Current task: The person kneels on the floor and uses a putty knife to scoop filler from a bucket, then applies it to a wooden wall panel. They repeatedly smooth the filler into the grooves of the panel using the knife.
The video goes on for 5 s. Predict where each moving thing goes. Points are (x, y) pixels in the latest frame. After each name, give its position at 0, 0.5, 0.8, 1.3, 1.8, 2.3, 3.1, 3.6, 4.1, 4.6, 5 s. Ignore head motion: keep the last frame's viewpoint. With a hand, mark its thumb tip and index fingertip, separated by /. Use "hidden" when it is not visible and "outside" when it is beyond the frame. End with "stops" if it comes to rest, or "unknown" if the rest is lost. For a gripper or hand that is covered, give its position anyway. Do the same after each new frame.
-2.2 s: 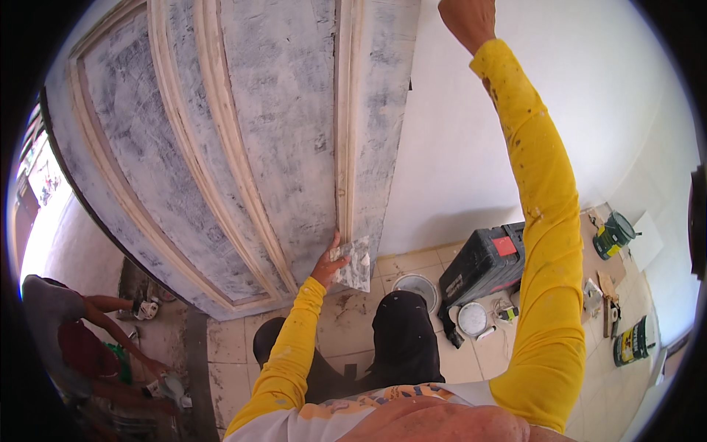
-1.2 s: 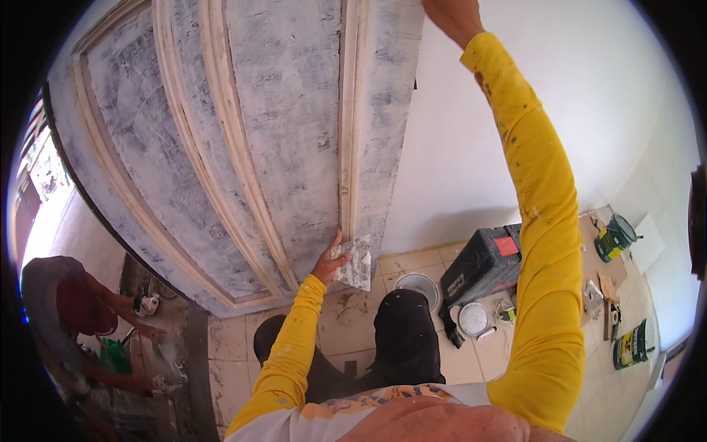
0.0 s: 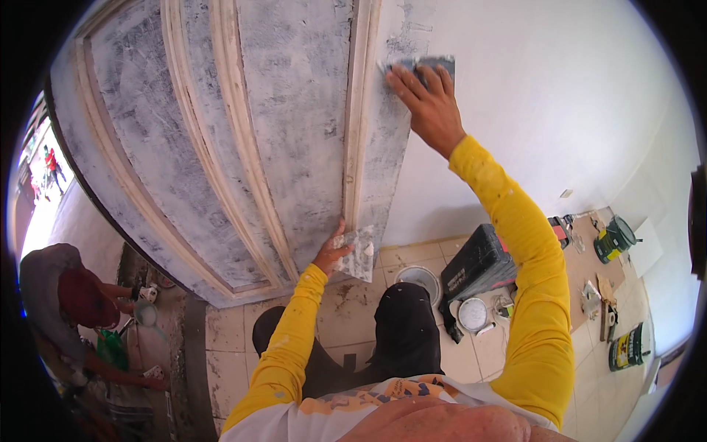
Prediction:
dark steel putty knife: (425, 69) (436, 27) (442, 3) (455, 16) (466, 25) (447, 17) hidden hidden (421, 10) (419, 41) (417, 66)
right hand: (424, 94)/(389, 67) (444, 2)/outside (462, 32)/(438, 0) (470, 40)/(436, 15) (470, 48)/(445, 17) (466, 37)/(443, 8) outside (473, 18)/outside (455, 36)/(426, 6) outside (430, 85)/(397, 60)

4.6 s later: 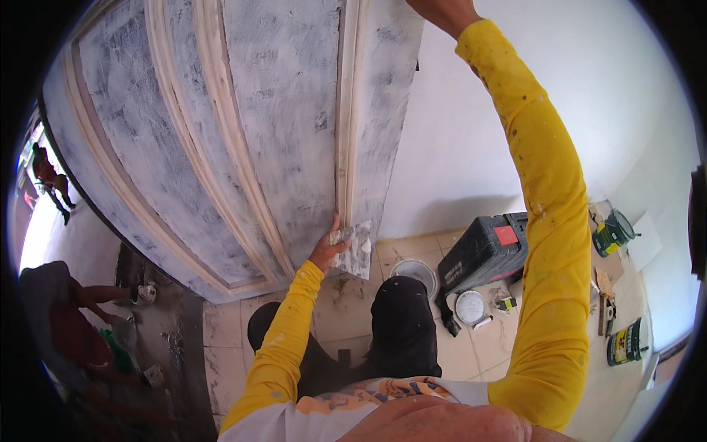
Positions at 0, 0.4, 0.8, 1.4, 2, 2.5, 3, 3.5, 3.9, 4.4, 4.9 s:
putty-smeared steel scraper blade: (353, 250) (354, 249) (355, 248) (354, 249) (352, 249) (352, 249) (354, 249) (325, 203) (348, 178) (348, 144) (377, 152)
dark steel putty knife: (412, 30) (410, 56) hidden hidden outside (449, 5) outside (418, 140) (365, 188) (447, 78) (426, 12)
left hand: (350, 243)/(339, 218) (351, 241)/(338, 213) (350, 242)/(338, 215) (349, 242)/(338, 215) (350, 242)/(339, 216) (350, 242)/(338, 216) (349, 242)/(338, 215) (311, 220)/(319, 197) (353, 158)/(353, 141) (334, 130)/(336, 114) (371, 152)/(349, 125)
right hand: outside (424, 75)/(390, 50) outside outside outside (426, 7)/outside (438, 3)/outside (438, 164)/(423, 141) (385, 219)/(368, 196) (454, 98)/(448, 69) (421, 40)/(394, 9)

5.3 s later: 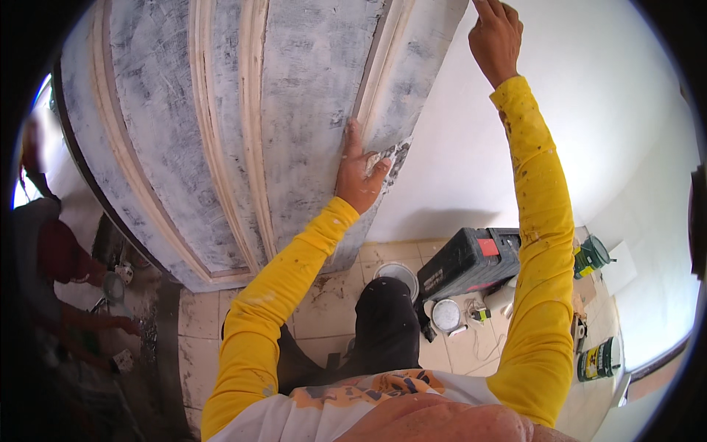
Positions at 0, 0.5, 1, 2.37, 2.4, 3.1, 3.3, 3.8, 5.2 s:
putty-smeared steel scraper blade: (390, 164) (389, 164) (387, 165) (386, 171) (386, 171) (385, 168) (387, 168) (381, 182) (381, 182)
dark steel putty knife: (461, 26) (472, 19) hidden hidden hidden hidden (464, 27) (459, 67) (464, 74)
left hand: (389, 159)/(354, 122) (385, 161)/(359, 123) (384, 159)/(352, 119) (380, 163)/(350, 121) (380, 164)/(350, 122) (381, 160)/(351, 118) (382, 160)/(353, 119) (377, 167)/(376, 151) (377, 170)/(352, 118)
right hand: (485, 17)/outside (487, 43)/(457, 20) (482, 10)/outside (475, 32)/(446, 5) (476, 37)/(449, 9) (459, 6)/outside (437, 33)/outside (472, 99)/(435, 81) (464, 92)/(448, 65)

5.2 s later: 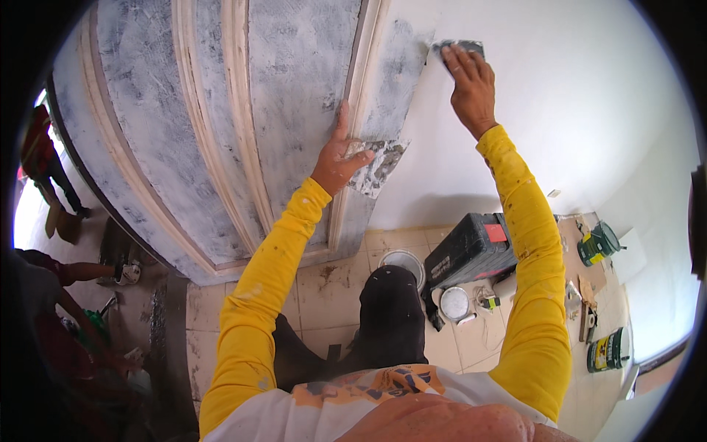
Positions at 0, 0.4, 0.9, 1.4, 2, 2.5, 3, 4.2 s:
putty-smeared steel scraper blade: (378, 166) (379, 164) (381, 163) (379, 164) (379, 165) (344, 166) (322, 210) (347, 210)
dark steel putty knife: (458, 52) (452, 56) (443, 61) hidden hidden (410, 88) outside (433, 207)
left hand: (372, 153)/(345, 102) (374, 153)/(353, 110) (374, 153)/(346, 102) (372, 153)/(349, 105) (372, 153)/(346, 102) (325, 152)/(333, 131) (301, 197)/(313, 188) (324, 197)/(333, 187)
right hand: (461, 71)/(441, 43) outside (450, 82)/(422, 54) outside outside (434, 112)/(415, 87) outside (440, 221)/(439, 210)

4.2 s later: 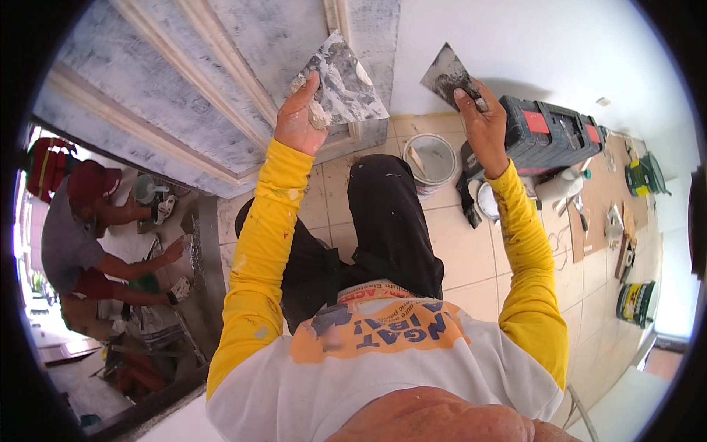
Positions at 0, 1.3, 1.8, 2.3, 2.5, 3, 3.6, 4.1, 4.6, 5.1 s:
putty-smeared steel scraper blade: (342, 86) (349, 116) (355, 123) (358, 123) (359, 124) (339, 107) stops
dark steel putty knife: (451, 77) outside outside outside outside outside outside outside outside outside
left hand: (311, 75)/(323, 64) (349, 116)/(347, 111) (355, 124)/(356, 114) (358, 122)/(343, 96) (360, 125)/(347, 98) (340, 112)/(336, 104) stops
right hand: (460, 93)/(458, 81) outside outside outside outside outside unknown

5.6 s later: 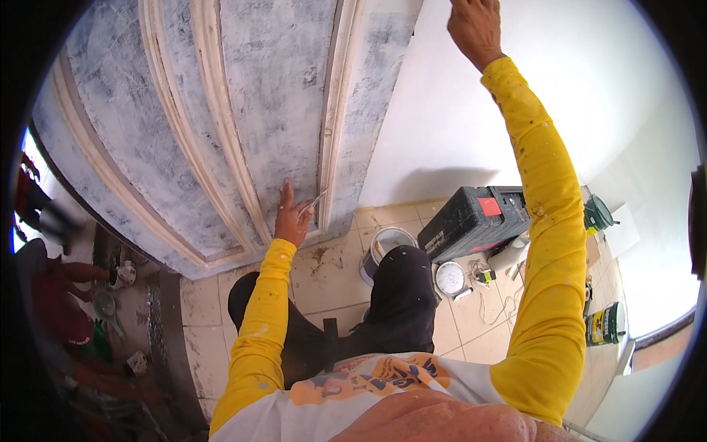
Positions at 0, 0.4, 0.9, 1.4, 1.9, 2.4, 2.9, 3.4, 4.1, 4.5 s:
putty-smeared steel scraper blade: (313, 203) (312, 203) (312, 204) (312, 203) (312, 207) (368, 274) (351, 286) (273, 304) (294, 288) (265, 290)
dark steel putty knife: (432, 10) (435, 8) (432, 44) (428, 81) (422, 117) (397, 186) (384, 185) (272, 223) (326, 230) (309, 273)
small white filler bucket: (388, 249) (388, 249) (388, 249) (388, 249) (388, 249) (389, 254) (366, 259) (289, 278) stops
right hand: (461, 7)/outside (455, 28)/(413, 13) (446, 24)/(407, 9) outside (422, 135)/(420, 113) (397, 195)/(401, 178) (383, 194)/(384, 177) (281, 233)/(273, 217) (327, 229)/(322, 215) (315, 266)/(310, 261)

